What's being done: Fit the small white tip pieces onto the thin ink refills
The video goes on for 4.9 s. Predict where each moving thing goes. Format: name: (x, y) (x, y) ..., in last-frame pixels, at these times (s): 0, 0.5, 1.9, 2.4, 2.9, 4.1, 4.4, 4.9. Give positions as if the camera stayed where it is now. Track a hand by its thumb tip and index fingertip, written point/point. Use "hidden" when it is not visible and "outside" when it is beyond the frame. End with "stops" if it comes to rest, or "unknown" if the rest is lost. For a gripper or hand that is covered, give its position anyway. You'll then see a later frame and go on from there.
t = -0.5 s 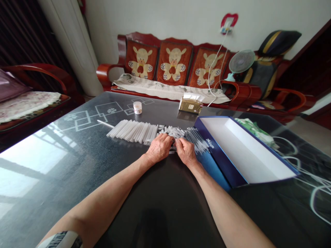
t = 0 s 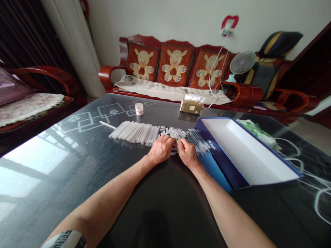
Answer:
translucent pen barrel: hidden hidden (172, 137) (165, 134) hidden (174, 139) stops
translucent pen cap: hidden hidden hidden (172, 154) (170, 150) (180, 138) stops
left hand: (172, 143)/(174, 143) (172, 143)/(174, 144) (173, 139)/(173, 137) (163, 128)/(164, 128) (169, 136)/(169, 131) (172, 144)/(174, 139) (173, 144)/(174, 140) (174, 142)/(172, 147)
right hand: (178, 142)/(175, 145) (178, 142)/(175, 144) (185, 138)/(181, 142) (175, 145)/(173, 146) (173, 154)/(170, 153) (182, 138)/(182, 136) (183, 138)/(183, 136) (181, 140)/(180, 134)

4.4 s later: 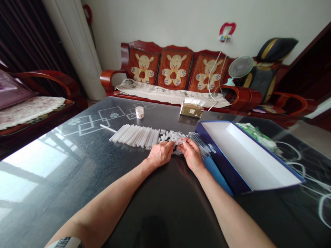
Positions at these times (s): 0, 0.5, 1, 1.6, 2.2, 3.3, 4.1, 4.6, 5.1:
left hand: (173, 147)/(175, 144) (175, 146)/(173, 151) (178, 146)/(176, 154) (175, 146)/(173, 153) (173, 148)/(174, 151) (174, 146)/(172, 152) (173, 146)/(176, 137) (163, 139)/(166, 131) (161, 138)/(165, 131)

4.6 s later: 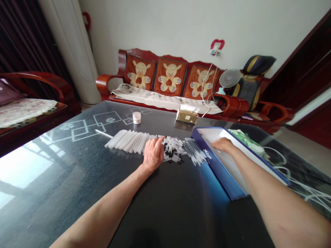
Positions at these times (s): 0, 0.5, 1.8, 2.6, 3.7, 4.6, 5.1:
translucent pen barrel: hidden hidden hidden hidden (160, 140) (168, 143) (171, 148)
left hand: (161, 145)/(164, 137) (159, 144)/(163, 137) (155, 144)/(154, 144) (158, 145)/(157, 144) (163, 145)/(163, 141) (167, 149)/(171, 142) (172, 150)/(173, 147)

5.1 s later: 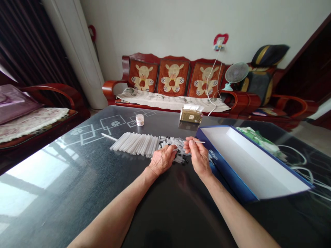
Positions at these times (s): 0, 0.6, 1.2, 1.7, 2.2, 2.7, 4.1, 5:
translucent pen barrel: (174, 149) (149, 162) (151, 160) (150, 158) (147, 158) (148, 159) (175, 150) (177, 151)
thin ink refill: (198, 142) (195, 143) (183, 145) hidden hidden hidden hidden hidden
small black pen tip: hidden hidden hidden hidden hidden (174, 159) (177, 151) (178, 152)
left hand: (174, 152)/(175, 148) (173, 151)/(172, 149) (176, 152)/(177, 148) (175, 153)/(177, 146) (168, 150)/(173, 144) (170, 150)/(172, 145) (174, 153)/(174, 152) (175, 153)/(176, 152)
right hand: (190, 141)/(186, 139) (193, 142)/(188, 142) (184, 146)/(184, 143) (188, 143)/(189, 144) (177, 159)/(174, 159) (176, 158)/(175, 158) (178, 154)/(177, 150) (180, 153)/(179, 152)

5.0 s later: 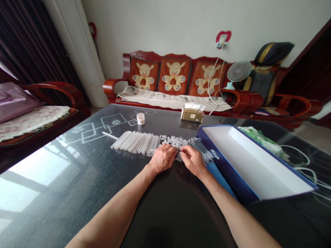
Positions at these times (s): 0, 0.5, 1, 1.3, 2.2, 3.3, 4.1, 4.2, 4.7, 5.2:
translucent pen barrel: (178, 150) (153, 150) (153, 150) (153, 151) (168, 144) hidden (177, 149) stops
translucent pen cap: hidden hidden hidden hidden hidden (170, 161) (181, 149) stops
left hand: (176, 153)/(177, 151) (176, 153)/(177, 152) (177, 153)/(178, 152) (177, 154)/(178, 152) (167, 139)/(168, 144) (168, 144)/(169, 140) (175, 153)/(178, 147) (175, 153)/(178, 148) (176, 152)/(175, 157) (174, 152)/(176, 153)
right hand: (181, 152)/(180, 151) (181, 153)/(180, 152) (181, 153)/(180, 153) (182, 150)/(181, 156) (185, 146)/(183, 150) (174, 160)/(173, 160) (183, 149)/(180, 148) (182, 150)/(179, 147) (182, 147)/(180, 144) (181, 146)/(181, 145)

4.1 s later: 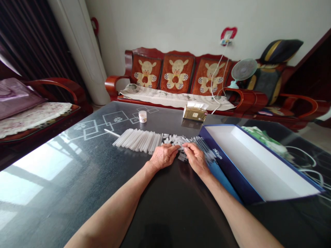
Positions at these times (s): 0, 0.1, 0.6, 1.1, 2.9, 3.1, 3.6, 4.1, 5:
left hand: (177, 152)/(180, 146) (177, 152)/(180, 147) (179, 151)/(177, 155) (177, 151)/(178, 152) (163, 142)/(167, 136) (163, 142)/(167, 136) (150, 136)/(152, 129) (159, 141)/(158, 139) unknown

